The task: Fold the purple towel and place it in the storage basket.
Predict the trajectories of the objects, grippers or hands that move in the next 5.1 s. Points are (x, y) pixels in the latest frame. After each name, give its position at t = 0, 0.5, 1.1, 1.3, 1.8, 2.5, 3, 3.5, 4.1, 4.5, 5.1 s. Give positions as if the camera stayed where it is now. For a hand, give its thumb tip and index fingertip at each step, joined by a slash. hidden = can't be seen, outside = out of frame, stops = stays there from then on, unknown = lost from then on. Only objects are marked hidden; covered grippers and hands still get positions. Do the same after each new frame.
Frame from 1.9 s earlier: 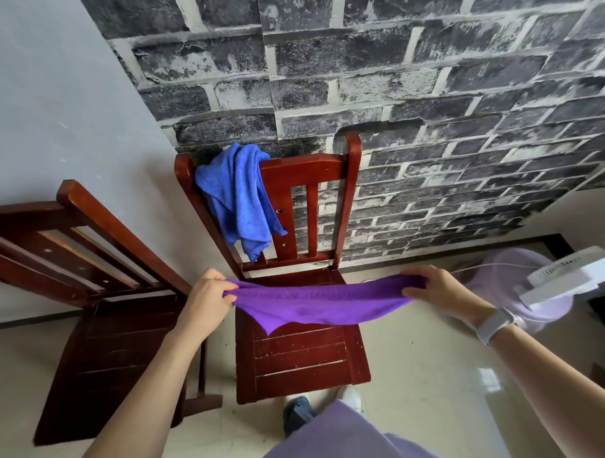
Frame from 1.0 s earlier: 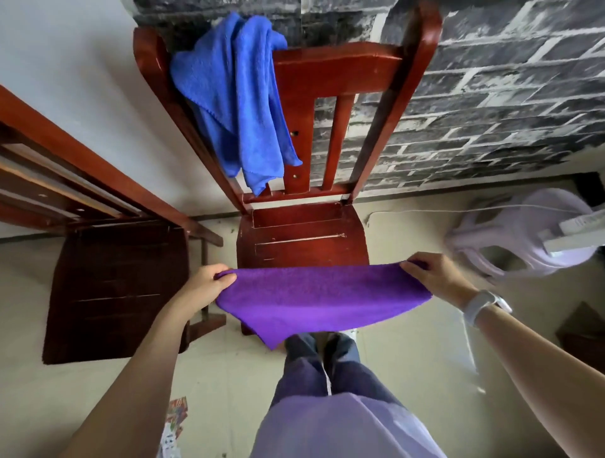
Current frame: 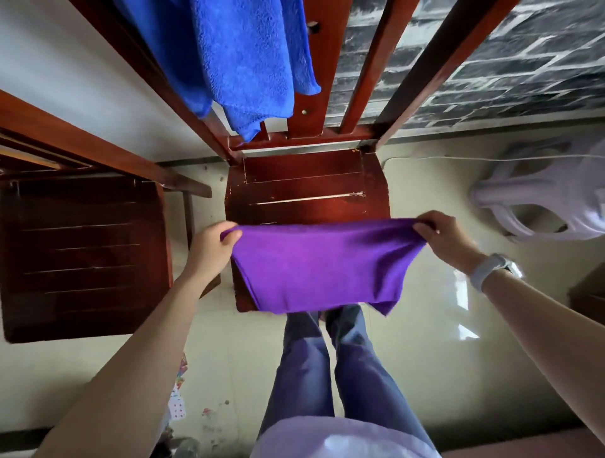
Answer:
purple towel: (321, 264) (313, 228) (313, 223) (312, 222) (313, 233) (313, 220) (313, 221) (314, 224) (320, 234) (333, 259) (350, 262)
left hand: (236, 229)/(236, 225) (230, 179)/(216, 165) (253, 301)/(244, 304) (256, 300)/(248, 304) (230, 239)/(234, 233) (251, 287)/(248, 289) (249, 292)/(249, 295) (244, 291)/(245, 292) (200, 256)/(211, 257) (113, 231)/(109, 231) (92, 267)/(105, 239)
right hand: (415, 224)/(411, 225) (389, 174)/(399, 151) (387, 291)/(391, 286) (382, 290)/(387, 299) (399, 223)/(401, 229) (377, 281)/(377, 288) (391, 278)/(389, 283) (393, 279)/(394, 283) (453, 232)/(456, 226) (600, 168)/(584, 164) (587, 205)/(584, 194)

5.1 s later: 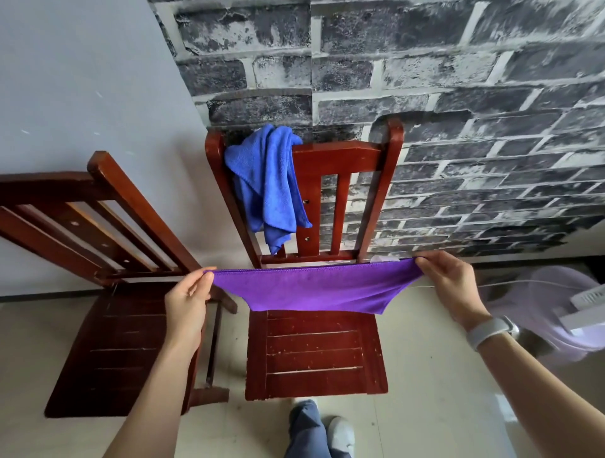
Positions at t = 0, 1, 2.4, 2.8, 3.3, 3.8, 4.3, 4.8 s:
purple towel: (317, 288) (318, 386) (309, 337) (311, 348) stops
left hand: (209, 273)/(214, 266) (224, 350)/(228, 348) (249, 343)/(247, 338) (251, 378)/(249, 373) (249, 375)/(246, 377) (294, 339)/(292, 321) (277, 334)/(268, 316) (289, 361)/(281, 342)
right hand: (416, 260)/(412, 255) (404, 344)/(404, 348) (372, 342)/(373, 341) (375, 379)/(373, 374) (377, 388)/(378, 386) (325, 340)/(322, 325) (351, 332)/(353, 314) (370, 342)/(373, 346)

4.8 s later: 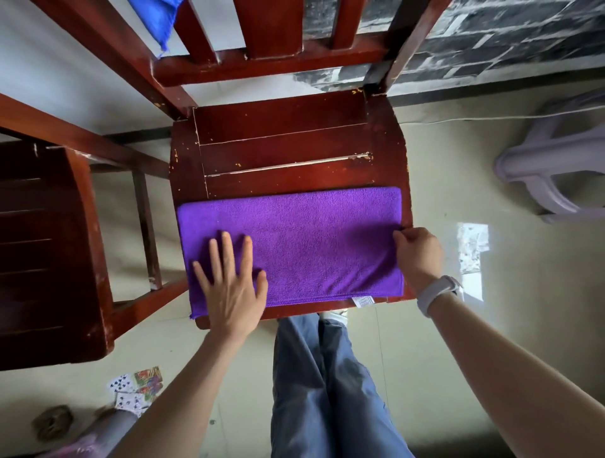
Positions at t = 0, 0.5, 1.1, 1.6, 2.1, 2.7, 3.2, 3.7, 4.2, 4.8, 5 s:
purple towel: (293, 248) (290, 249) (233, 258) (221, 262) (215, 260) (233, 251) (247, 249) (292, 225) (342, 250) outside outside
left hand: (261, 272)/(244, 241) (262, 280)/(248, 248) (193, 283)/(209, 276) (190, 294)/(189, 282) (195, 296)/(179, 277) (226, 287)/(211, 256) (225, 227)/(223, 204) (241, 210)/(235, 207) (285, 223)/(277, 214) outside unknown
right hand: (397, 230)/(400, 233) (384, 234)/(383, 244) (225, 226)/(221, 219) (201, 200)/(204, 194) (199, 207)/(185, 199) (250, 240)/(234, 222) (280, 276)/(297, 271) (336, 223)/(343, 221) (402, 249)/(405, 242) outside unknown

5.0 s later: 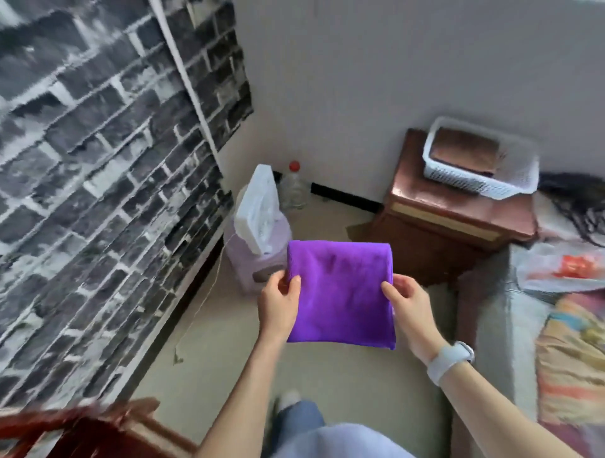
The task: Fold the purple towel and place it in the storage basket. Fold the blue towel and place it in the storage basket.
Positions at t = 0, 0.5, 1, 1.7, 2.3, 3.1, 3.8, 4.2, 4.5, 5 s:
purple towel: (340, 293) (434, 175) (464, 149) (452, 166) (452, 166) hidden hidden hidden hidden hidden
left hand: (295, 275)/(294, 274) (406, 149)/(403, 150) (443, 126)/(439, 129) (455, 146)/(451, 136) (447, 123)/(440, 116) (178, 408)/(161, 409) outside unknown
right hand: (383, 282)/(382, 276) (475, 168)/(475, 165) (502, 136)/(501, 136) (468, 149)/(469, 142) (470, 126)/(465, 128) (228, 316)/(239, 321) outside outside outside unknown

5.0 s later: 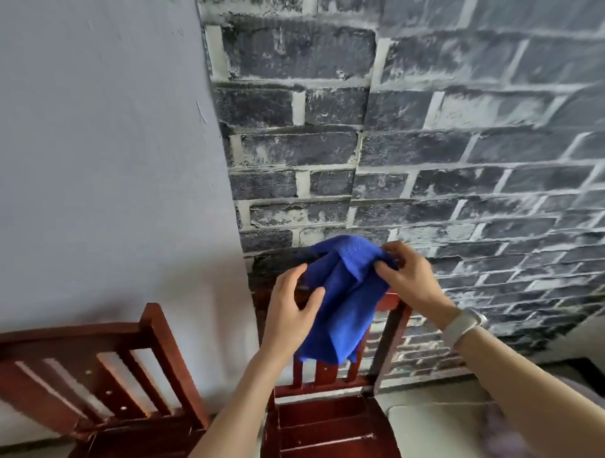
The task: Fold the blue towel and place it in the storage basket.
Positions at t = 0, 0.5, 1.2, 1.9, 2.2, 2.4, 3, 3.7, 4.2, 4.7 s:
blue towel: (340, 295) (435, 350) (432, 339) (374, 403) (373, 417) (390, 397) (387, 395) (361, 391) (387, 390) (380, 376)
left hand: (322, 287)/(307, 265) (410, 308)/(408, 301) (420, 339)/(433, 338) (389, 300)/(401, 309) (377, 353)/(380, 356) (383, 358)/(387, 372) (410, 302)/(407, 315) (342, 350)/(335, 320) (400, 327)/(405, 323) (356, 316)/(362, 312)
right hand: (376, 263)/(374, 251) (449, 278)/(471, 294) (492, 233)/(490, 256) (398, 380)/(400, 384) (396, 341)/(418, 357) (407, 331)/(426, 348) (397, 384)/(391, 361) (389, 332)/(379, 333) (416, 391)/(411, 383) (429, 343)/(428, 342)

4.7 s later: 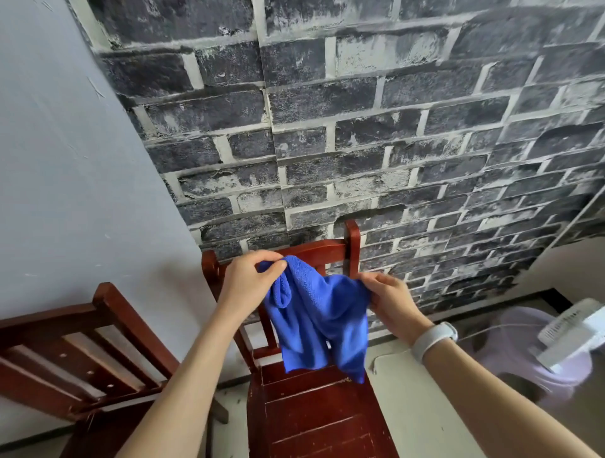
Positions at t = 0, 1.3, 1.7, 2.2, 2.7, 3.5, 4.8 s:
blue towel: (319, 316) (318, 343) (317, 354) (321, 438) (311, 425) (311, 410) (309, 408)
left hand: (280, 262)/(285, 259) (234, 309)/(235, 300) (236, 336)/(241, 333) (237, 427)/(242, 434) (252, 385)/(252, 386) outside outside
right hand: (358, 281)/(354, 279) (413, 305)/(402, 287) (411, 328)/(404, 322) (408, 401)/(400, 403) (367, 365)/(364, 366) outside outside/(379, 455)

